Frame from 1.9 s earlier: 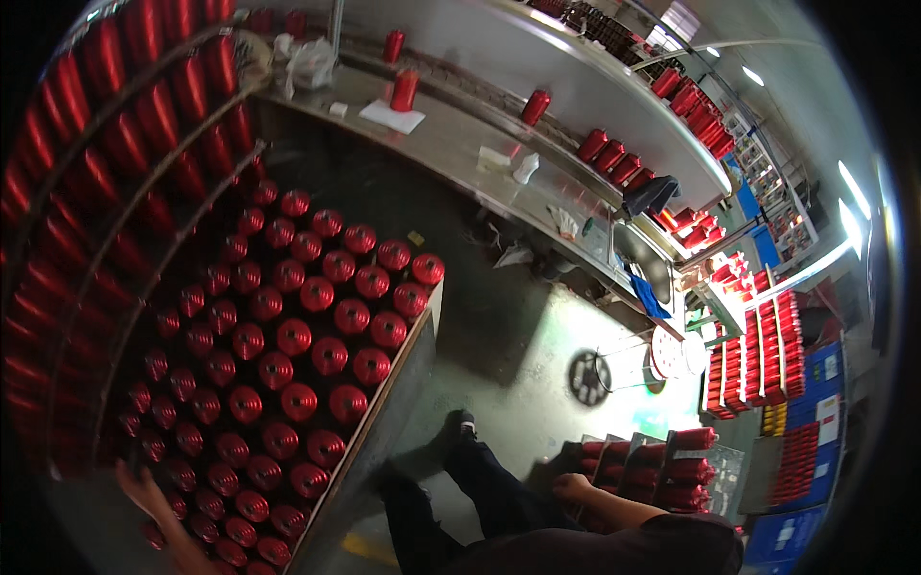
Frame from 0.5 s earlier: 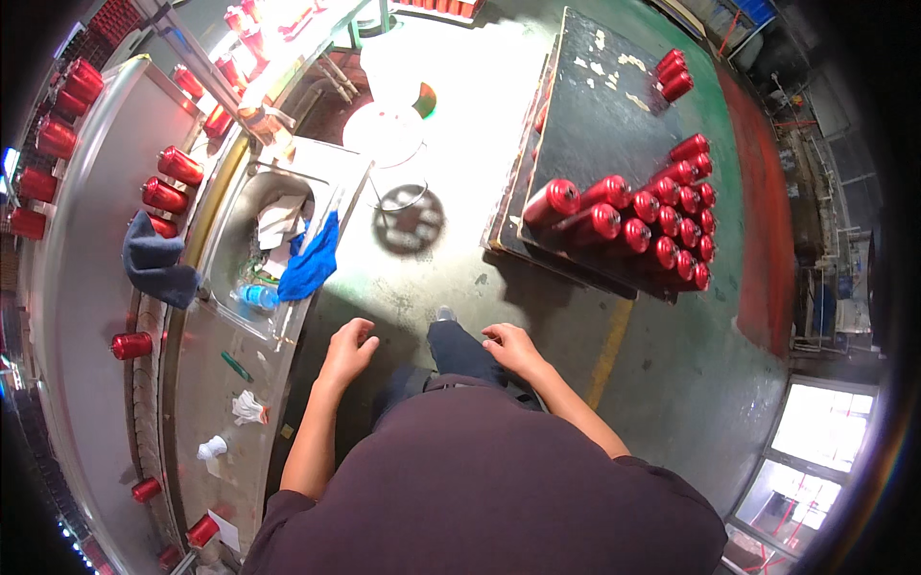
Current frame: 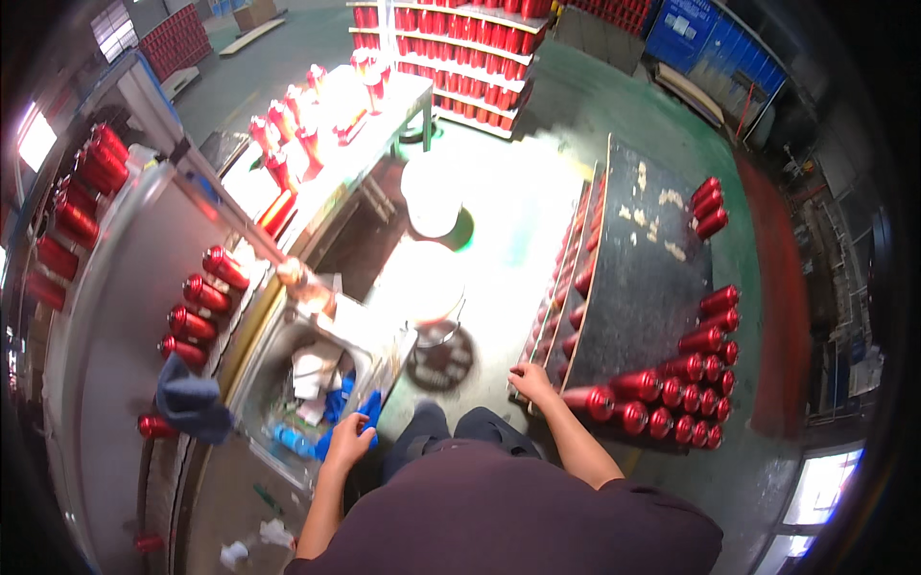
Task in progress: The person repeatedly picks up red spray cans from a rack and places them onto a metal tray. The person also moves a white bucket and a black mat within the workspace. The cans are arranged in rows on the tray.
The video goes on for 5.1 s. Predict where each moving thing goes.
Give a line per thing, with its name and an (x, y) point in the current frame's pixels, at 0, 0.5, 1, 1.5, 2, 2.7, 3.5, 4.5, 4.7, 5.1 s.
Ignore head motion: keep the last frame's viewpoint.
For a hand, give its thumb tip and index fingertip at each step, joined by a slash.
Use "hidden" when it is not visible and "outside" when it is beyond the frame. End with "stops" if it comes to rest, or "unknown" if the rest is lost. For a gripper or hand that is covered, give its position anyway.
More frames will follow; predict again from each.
red metal can: (276, 216) (276, 216) (276, 216) (314, 188) (344, 155) (445, 182) (389, 327) hidden hidden (394, 193)
red metal can: (350, 129) (350, 129) (350, 129) (350, 129) (382, 75) (434, 43) (350, 279) (363, 300) stops
left hand: (372, 430)/(365, 420) (416, 285)/(410, 283) (426, 185)/(414, 181) (326, 168)/(302, 150) (356, 134)/(336, 143) (452, 159)/(449, 159) (387, 298)/(379, 322) (365, 290)/(347, 311) (374, 275)/(350, 304) (415, 168)/(392, 176)
right hand: (507, 377)/(511, 370) (559, 268)/(561, 270) (590, 233)/(589, 234) (470, 80)/(456, 60) (380, 65)/(380, 50) (434, 27)/(436, 37) (380, 210)/(349, 226) (362, 268)/(336, 290) (410, 213)/(383, 226) (469, 92)/(450, 89)

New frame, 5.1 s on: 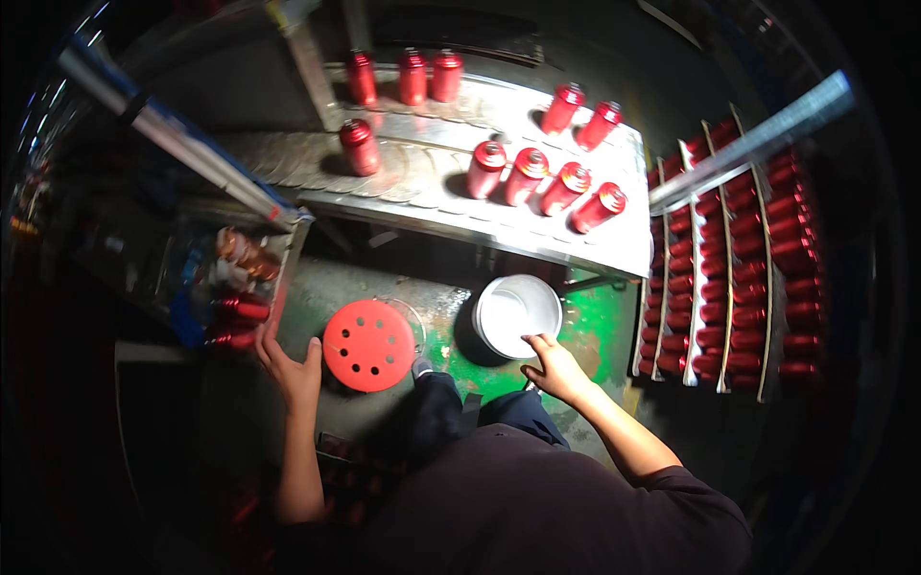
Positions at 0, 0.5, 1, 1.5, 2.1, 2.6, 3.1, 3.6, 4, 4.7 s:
red metal can: hidden (791, 287) (791, 287) (791, 287) (787, 282) (786, 312) (771, 265) (584, 211) (494, 166) (533, 174)
red metal can: hidden (791, 308) (791, 308) (791, 308) (790, 299) (789, 321) (767, 311) (608, 235) (526, 188) (562, 191)
red metal can: hidden (787, 338) (787, 338) (787, 338) (788, 331) (783, 345) (768, 344) (686, 294) (596, 250) (611, 222)
red metal can: hidden (786, 364) (786, 364) (786, 364) (790, 356) (793, 359) (791, 323) (706, 242) (609, 197) (630, 184)
left hand: (314, 340)/(277, 320) (706, 367)/(713, 344) (788, 332)/(798, 323) (798, 300)/(811, 301) (799, 298)/(801, 300) (805, 314)/(806, 312) (787, 303)/(787, 299) (629, 226)/(628, 219) (538, 173)/(536, 169) (578, 182)/(576, 177)
right hand: (523, 369)/(523, 337) (731, 387)/(741, 371) (798, 351)/(815, 343) (799, 342)/(810, 334) (803, 342)/(805, 335) (806, 352)/(807, 348) (798, 337)/(800, 334) (720, 277)/(722, 271) (623, 228)/(622, 220) (631, 208)/(624, 205)

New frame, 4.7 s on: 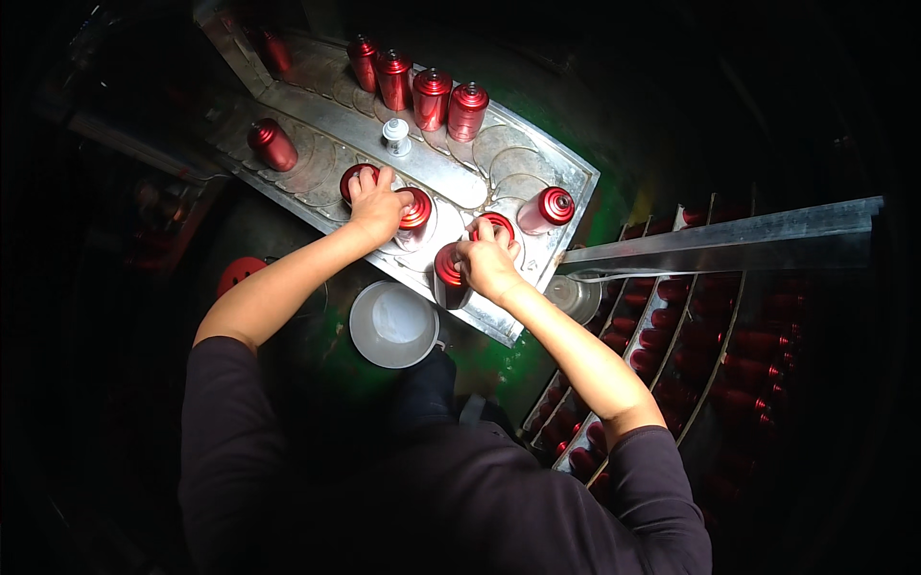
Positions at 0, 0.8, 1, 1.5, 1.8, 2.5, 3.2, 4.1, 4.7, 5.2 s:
red metal can: (360, 187) (409, 215) (456, 238) (453, 115) stops
red metal can: (410, 216) (458, 238) (505, 261) (418, 102) stops
red metal can: (453, 273) (506, 240) (386, 93) stops
red metal can: (492, 236) (539, 208) (354, 86) stops
red metal can: (731, 405) (731, 405) (731, 405) (731, 405) (729, 391) (628, 420) (364, 378) (428, 219) (466, 241) (466, 241)
red metal can: hidden hidden hidden (695, 531) (685, 532) (683, 518) (443, 393) (478, 223) (547, 217) (547, 217)
left hand: (404, 211)/(407, 205) (457, 247)/(459, 239) (499, 274)/(510, 255) (645, 440)/(672, 420) (713, 412)/(732, 374) (622, 459)/(634, 408) (356, 359)/(371, 363) (439, 235)/(399, 199) (465, 288)/(430, 249) (581, 414)/(585, 399)
right hand: (462, 268)/(455, 260) (516, 246)/(520, 238) (560, 297)/(570, 275) (643, 482)/(654, 484) (671, 523)/(672, 543) (660, 519)/(681, 509) (442, 391)/(425, 372) (460, 247)/(479, 226) (508, 298)/(539, 273) (654, 440)/(668, 431)

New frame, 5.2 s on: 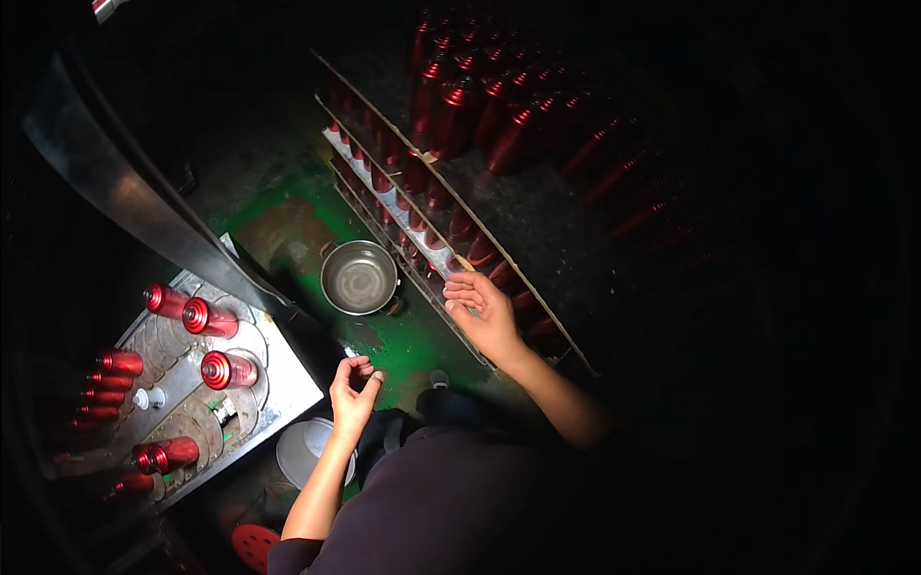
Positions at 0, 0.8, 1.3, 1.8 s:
red metal can: (514, 138) (544, 133) (528, 244) (342, 523)
red metal can: hidden (650, 228) (640, 258) (374, 472)
left hand: (381, 377)/(368, 364) (551, 158)/(512, 119) (546, 255)/(484, 214) (318, 495)/(327, 482)
right hand: (450, 309)/(453, 280) (636, 218)/(666, 229) (634, 265)/(647, 236) (350, 455)/(354, 474)

